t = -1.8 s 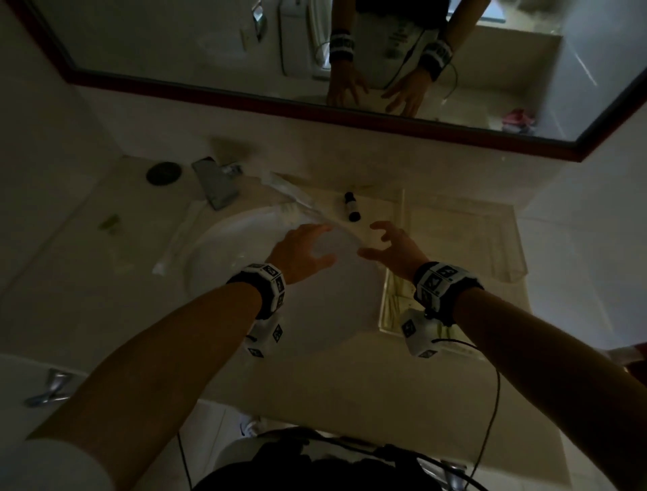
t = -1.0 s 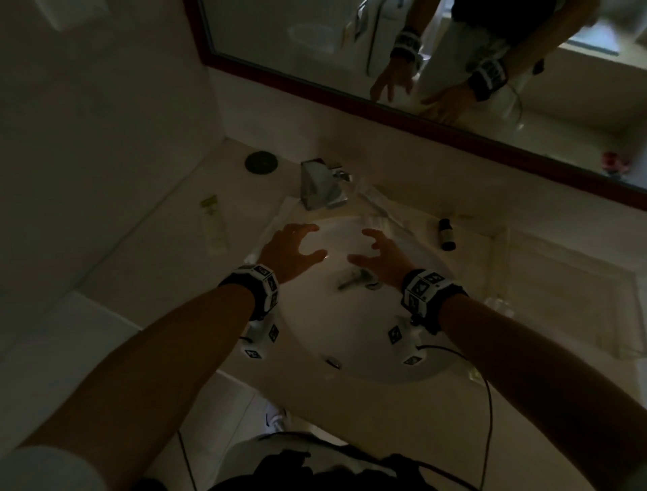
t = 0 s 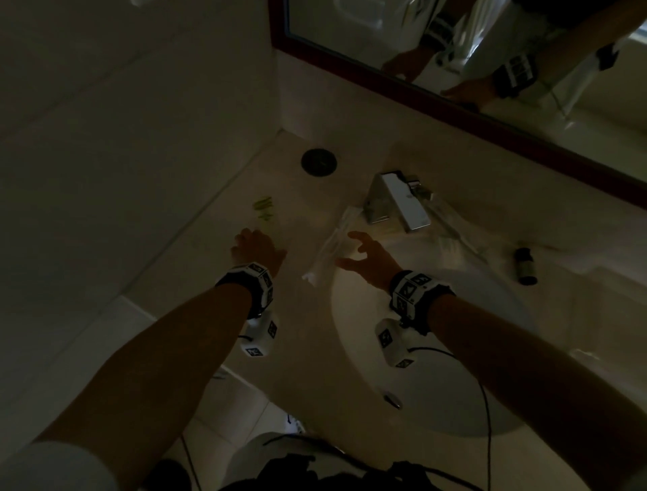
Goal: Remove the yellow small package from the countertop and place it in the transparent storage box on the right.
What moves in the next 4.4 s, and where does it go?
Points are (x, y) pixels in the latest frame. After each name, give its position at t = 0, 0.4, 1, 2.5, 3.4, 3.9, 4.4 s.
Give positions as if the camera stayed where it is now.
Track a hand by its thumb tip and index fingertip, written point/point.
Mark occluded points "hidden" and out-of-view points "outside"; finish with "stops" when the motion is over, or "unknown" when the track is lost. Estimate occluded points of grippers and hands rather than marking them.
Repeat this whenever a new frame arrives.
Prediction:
yellow striped packet: (266, 218) (285, 217) (330, 238) (532, 357) outside outside (638, 474)
left hand: (285, 251)/(253, 234) (284, 244)/(275, 249) (301, 246)/(301, 256) (505, 336)/(511, 331) (623, 414)/(640, 410) (609, 439)/(617, 449) (600, 437)/(606, 441)
right hand: (335, 259)/(348, 234) (334, 257)/(346, 234) (341, 257)/(367, 229) (549, 368)/(549, 368) outside outside outside

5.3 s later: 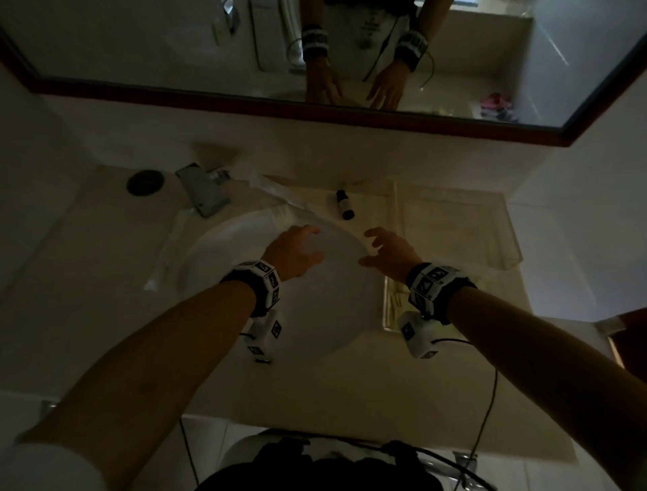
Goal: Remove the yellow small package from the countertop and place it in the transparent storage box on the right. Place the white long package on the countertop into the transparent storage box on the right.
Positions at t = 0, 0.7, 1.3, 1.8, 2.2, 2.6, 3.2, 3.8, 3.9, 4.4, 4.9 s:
long white packet: (168, 249) (168, 249) (173, 230) (187, 234) (231, 258) (244, 257) (285, 257) (367, 268) (382, 269) (440, 290) (448, 301)
left hand: (325, 250)/(317, 228) (240, 245)/(229, 225) (166, 248)/(162, 241) (178, 254)/(172, 257) (208, 271)/(210, 266) (221, 262)/(227, 257) (262, 255)/(268, 253) (340, 262)/(344, 258) (354, 261)/(357, 259) (415, 276)/(415, 275) (418, 290)/(428, 289)
right hand: (358, 260)/(365, 234) (276, 249)/(284, 227) (230, 253)/(239, 233) (228, 256)/(239, 241) (232, 258)/(242, 234) (256, 260)/(258, 257) (302, 257)/(303, 257) (393, 264)/(390, 265) (408, 267)/(405, 269) (466, 286)/(460, 291) (474, 300)/(468, 297)

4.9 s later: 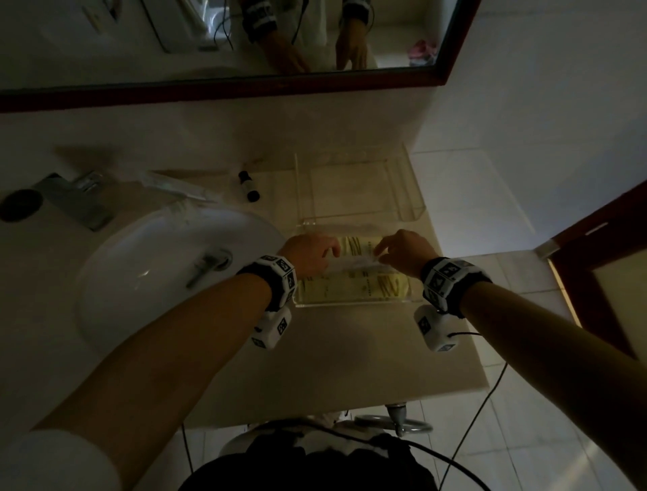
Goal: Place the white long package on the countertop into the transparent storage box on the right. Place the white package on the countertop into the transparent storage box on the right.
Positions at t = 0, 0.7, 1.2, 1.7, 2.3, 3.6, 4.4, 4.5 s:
long white packet: (180, 187) (180, 187) (180, 187) (180, 187) (180, 187) (185, 188) (215, 193) (224, 198)
left hand: (324, 260)/(335, 256) (323, 258)/(336, 258) (332, 264)/(333, 260) (271, 235)/(269, 213) (184, 228)/(175, 204) (178, 217)/(168, 199) (184, 210)/(173, 182) (187, 209)/(181, 183)
right hand: (380, 258)/(376, 256) (378, 257)/(374, 256) (374, 263)/(371, 259) (311, 235)/(315, 214) (217, 225)/(223, 201) (217, 191)/(222, 194) (247, 189)/(245, 195) (254, 193)/(251, 198)

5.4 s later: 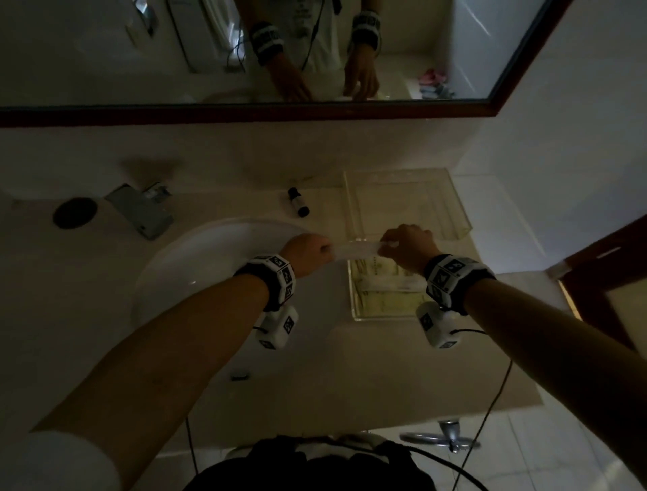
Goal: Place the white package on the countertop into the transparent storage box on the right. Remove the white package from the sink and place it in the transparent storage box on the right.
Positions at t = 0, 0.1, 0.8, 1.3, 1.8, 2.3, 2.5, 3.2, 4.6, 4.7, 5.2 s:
long white packet: (356, 249) (371, 251) (408, 269) (407, 270) (401, 274) (403, 275) (400, 276) (396, 269) stops
left hand: (332, 252)/(321, 261) (346, 253)/(343, 255) (382, 261)/(384, 258) (381, 271)/(388, 261) (382, 278)/(388, 262) (382, 281)/(386, 269) (380, 280)/(383, 265) (342, 264)/(338, 246) (247, 275)/(246, 260) (249, 274)/(250, 264) (246, 272)/(248, 267)
right hand: (380, 245)/(382, 245) (394, 249)/(396, 250) (439, 261)/(434, 264) (428, 269)/(418, 255) (422, 281)/(410, 264) (423, 284)/(411, 265) (418, 285)/(410, 267) (365, 266)/(360, 245) (255, 269)/(269, 255) (257, 270)/(268, 262) (253, 273)/(264, 276)

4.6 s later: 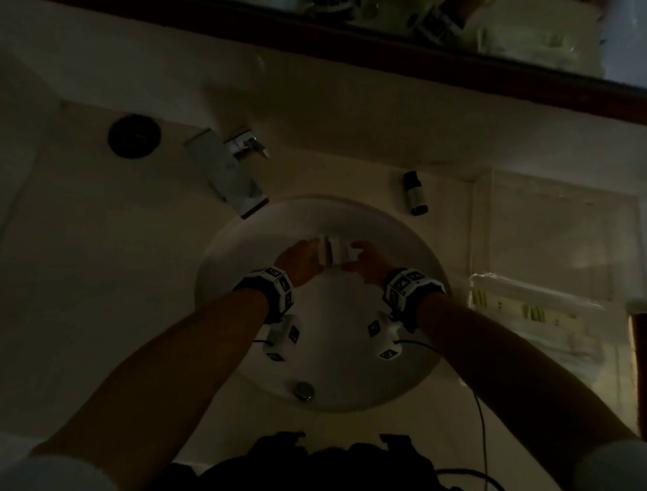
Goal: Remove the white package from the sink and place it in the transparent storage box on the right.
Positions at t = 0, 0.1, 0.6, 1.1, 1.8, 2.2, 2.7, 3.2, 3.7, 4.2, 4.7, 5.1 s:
small white packet with red strip: (333, 251) (333, 252) (335, 256) (343, 262) (351, 264) (361, 250) (425, 254) (514, 295) (524, 354) (516, 352) stops
white packet with dark razor: hidden hidden hidden (317, 259) (326, 257) (341, 247) (397, 275) (503, 301) (574, 336) (582, 341) (567, 339) (555, 327)
left hand: (326, 267)/(324, 243) (327, 265)/(327, 248) (323, 261)/(323, 250) (316, 262)/(304, 258) (323, 265)/(313, 268) (325, 258)/(319, 271) (376, 257)/(374, 278) (462, 280)/(455, 303) (524, 306)/(526, 331) (573, 332)/(549, 322) (550, 340)/(540, 329) (532, 324)/(538, 312)
right hand: (338, 265)/(353, 245) (339, 266)/(349, 252) (331, 264)/(339, 266) (342, 262)/(351, 273) (348, 259)/(356, 272) (352, 245)/(370, 278) (435, 286)/(444, 290) (570, 327)/(547, 315) (574, 376)/(562, 360) (594, 346)/(586, 327) (584, 346)/(568, 334) (563, 329)/(572, 323)

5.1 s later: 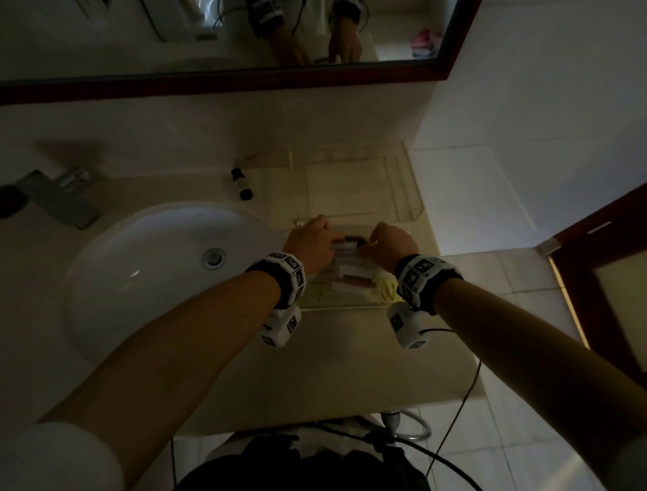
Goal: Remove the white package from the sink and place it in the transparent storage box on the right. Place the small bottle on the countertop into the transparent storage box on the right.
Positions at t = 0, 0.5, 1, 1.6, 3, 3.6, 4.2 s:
small dark bottle with pale label: (242, 184) (242, 184) (242, 184) (242, 184) (238, 184) (231, 201) (283, 218)
left hand: (333, 246)/(341, 238) (325, 249)/(339, 246) (319, 254)/(336, 243) (286, 214)/(280, 200) (200, 190)/(197, 188) (206, 189)/(211, 186) (267, 199)/(267, 200)
right hand: (361, 244)/(374, 240) (357, 246)/(367, 240) (361, 247)/(363, 241) (314, 216)/(321, 197) (227, 181)/(246, 203) (233, 205)/(241, 207) (274, 215)/(280, 213)

